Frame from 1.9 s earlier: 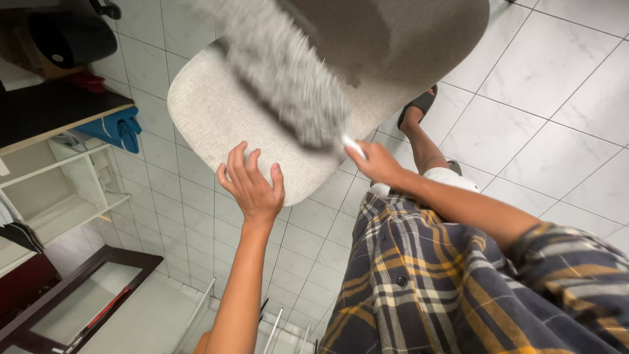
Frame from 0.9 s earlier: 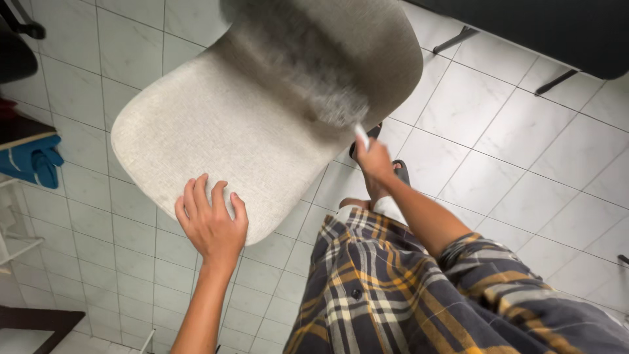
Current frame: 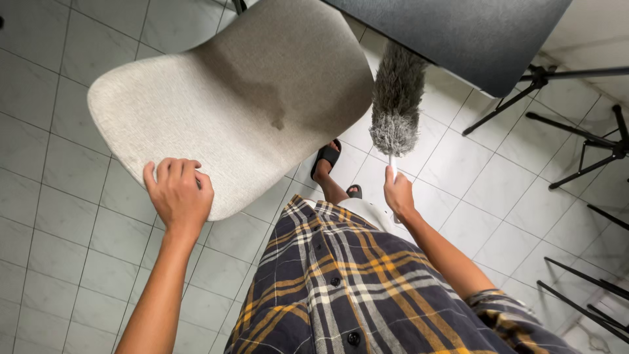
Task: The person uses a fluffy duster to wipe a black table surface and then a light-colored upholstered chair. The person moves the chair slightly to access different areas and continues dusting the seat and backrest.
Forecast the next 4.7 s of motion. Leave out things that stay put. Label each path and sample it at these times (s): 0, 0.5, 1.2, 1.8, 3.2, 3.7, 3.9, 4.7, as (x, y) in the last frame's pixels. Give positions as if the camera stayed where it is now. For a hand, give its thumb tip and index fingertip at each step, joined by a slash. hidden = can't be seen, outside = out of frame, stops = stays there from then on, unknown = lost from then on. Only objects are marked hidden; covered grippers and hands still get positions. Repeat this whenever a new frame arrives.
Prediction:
gray fluffy duster with white handle: (397, 108) (400, 127) (243, 88) (365, 86) (352, 152) (374, 153) (386, 131) (322, 138)
light gray upholstered chair: (234, 103) (224, 106) (223, 121) (230, 115) (232, 108) (207, 92) (203, 86) (216, 87)
left hand: (193, 171)/(195, 167) (191, 176)/(192, 172) (191, 181)/(199, 184) (193, 178)/(201, 180) (199, 156)/(211, 155) (196, 146)/(204, 146) (192, 143)/(199, 144) (202, 152)/(211, 154)
right hand: (390, 168)/(392, 185) (415, 196)/(419, 213) (295, 150)/(311, 168) (370, 145)/(373, 165) (378, 196)/(380, 196) (372, 197)/(374, 210) (365, 217)/(366, 227) (369, 196)/(380, 198)

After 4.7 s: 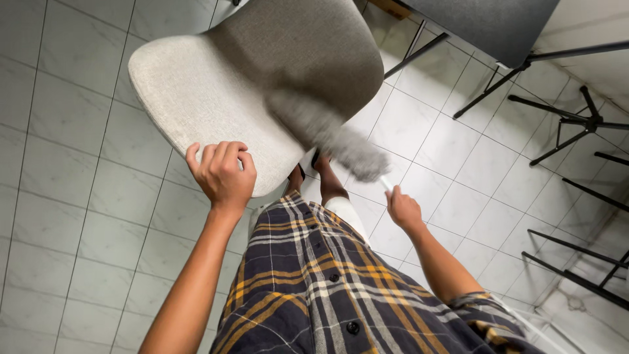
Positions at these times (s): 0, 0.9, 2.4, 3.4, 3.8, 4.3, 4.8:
gray fluffy duster with white handle: (336, 138) (338, 89) (340, 170) (390, 154) (381, 156) (359, 148) (322, 149)
light gray upholstered chair: (251, 84) (264, 118) (296, 167) (341, 143) (349, 149) (340, 154) (336, 153)
left hand: (235, 148)/(242, 150) (260, 171)/(264, 169) (283, 147)/(283, 148) (282, 147)/(292, 146) (281, 153)/(290, 151) (280, 152)/(287, 153) (276, 149)/(281, 149)
right hand: (383, 194)/(393, 196) (354, 148)/(363, 156) (346, 205)/(350, 210) (380, 179)/(378, 187) (371, 194)/(368, 200) (369, 201)/(372, 208) (352, 218)/(355, 222)

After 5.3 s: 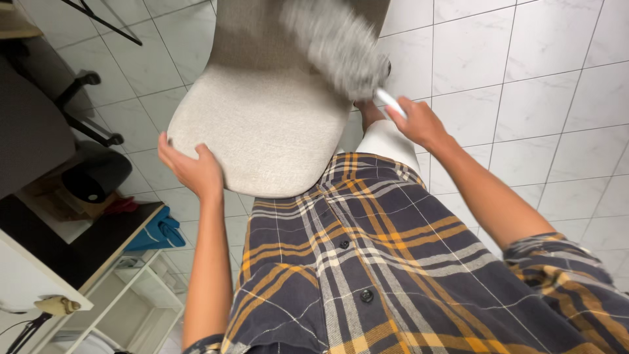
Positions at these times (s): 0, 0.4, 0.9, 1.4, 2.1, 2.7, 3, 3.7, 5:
gray fluffy duster with white handle: (339, 49) (364, 42) (343, 48) (299, 33) (331, 27) (338, 57) (337, 50) (236, 92) (280, 16)
light gray upholstered chair: (275, 79) (266, 73) (259, 77) (250, 79) (242, 67) (245, 75) (241, 77) (200, 84) (198, 106)
left hand: (199, 148)/(163, 133) (200, 153)/(173, 159) (196, 155)/(170, 164) (219, 145)/(222, 132) (212, 139)/(222, 134) (209, 142)/(217, 136) (205, 142)/(214, 135) (220, 146)/(188, 133) (219, 165)/(223, 170)
right hand: (389, 109)/(398, 110) (393, 106)/(396, 112) (400, 86)/(413, 90) (350, 64)/(363, 65) (356, 84)/(366, 89) (380, 115)/(389, 122) (388, 97)/(398, 106) (309, 125)/(336, 131) (354, 53)/(350, 34)

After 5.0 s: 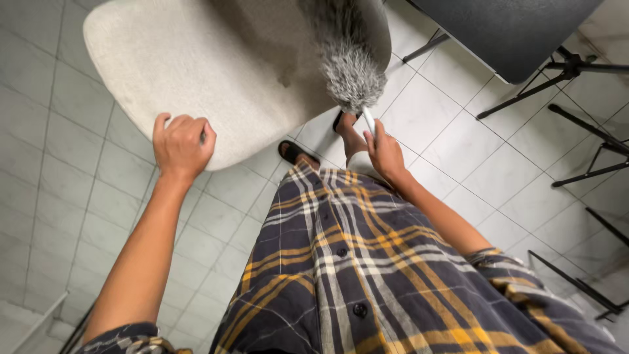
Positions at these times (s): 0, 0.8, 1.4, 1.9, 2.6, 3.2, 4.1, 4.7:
gray fluffy duster with white handle: (347, 59) (314, 64) (348, 29) (340, 26) (295, 79) (324, 88) (326, 22) (351, 4)
light gray upholstered chair: (236, 59) (249, 102) (250, 99) (231, 98) (185, 107) (167, 95) (196, 49) (223, 35)
left hand: (206, 121)/(205, 129) (215, 140)/(212, 145) (220, 140)/(217, 144) (210, 143)/(209, 151) (202, 138)/(201, 151) (192, 137)/(192, 150) (193, 131)/(192, 138) (183, 120)/(184, 128)
right hand: (369, 134)/(376, 120) (357, 113)/(361, 103) (370, 97)/(378, 88) (364, 100)/(372, 104) (335, 144)/(342, 139) (330, 162)/(337, 161) (340, 100)/(347, 92) (357, 61)/(362, 60)

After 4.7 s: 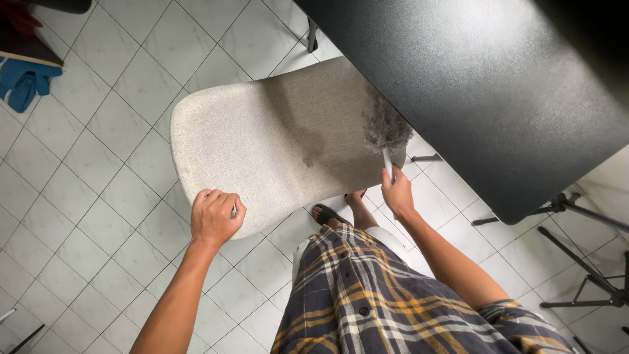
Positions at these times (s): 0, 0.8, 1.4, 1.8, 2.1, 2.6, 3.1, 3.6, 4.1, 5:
gray fluffy duster with white handle: (385, 126) (330, 117) (337, 116) (291, 151) (321, 112) (364, 135) (388, 162) (373, 143) (370, 133) (360, 141)
light gray upholstered chair: (285, 138) (279, 149) (244, 139) (217, 136) (221, 139) (230, 139) (255, 152) (287, 160) (288, 162) (286, 191)
left hand: (235, 199)/(234, 205) (233, 198)/(229, 205) (228, 196)/(228, 203) (227, 196)/(223, 204) (225, 198)/(224, 207) (229, 198)/(230, 207) (241, 203)/(242, 207) (242, 201)/(242, 205) (251, 206)/(241, 212) (256, 206)/(243, 210)
right hand: (385, 169)/(387, 166) (370, 177)/(375, 175) (364, 183)/(370, 177) (329, 221)/(335, 212) (330, 183)/(337, 179) (353, 200)/(358, 198) (373, 229)/(377, 223) (384, 204)/(388, 198) (390, 196)/(393, 188) (388, 207)/(396, 196)

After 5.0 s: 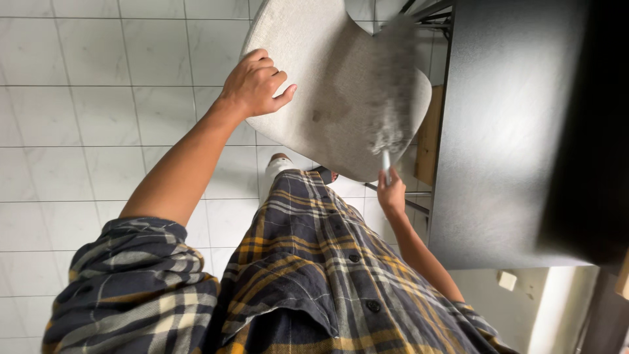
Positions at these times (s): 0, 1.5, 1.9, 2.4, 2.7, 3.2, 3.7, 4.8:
gray fluffy duster with white handle: (391, 98) (350, 121) (368, 138) (321, 104) (319, 110) (337, 102) (349, 86) (334, 54)
light gray upholstered chair: (332, 88) (309, 78) (315, 87) (345, 103) (343, 103) (341, 101) (370, 104) (409, 94)
left hand: (293, 86)/(274, 85) (290, 116)/(285, 120) (295, 117)/(291, 118) (300, 110)/(297, 114) (303, 111)/(303, 114) (301, 104)/(304, 109) (305, 91)/(309, 97) (329, 90)/(331, 96)
right hand: (383, 170)/(391, 166) (328, 174)/(329, 172) (334, 183)/(335, 182) (314, 162)/(313, 158) (312, 165)/(311, 161) (325, 151)/(321, 149) (340, 169)/(339, 158) (326, 177)/(319, 179)

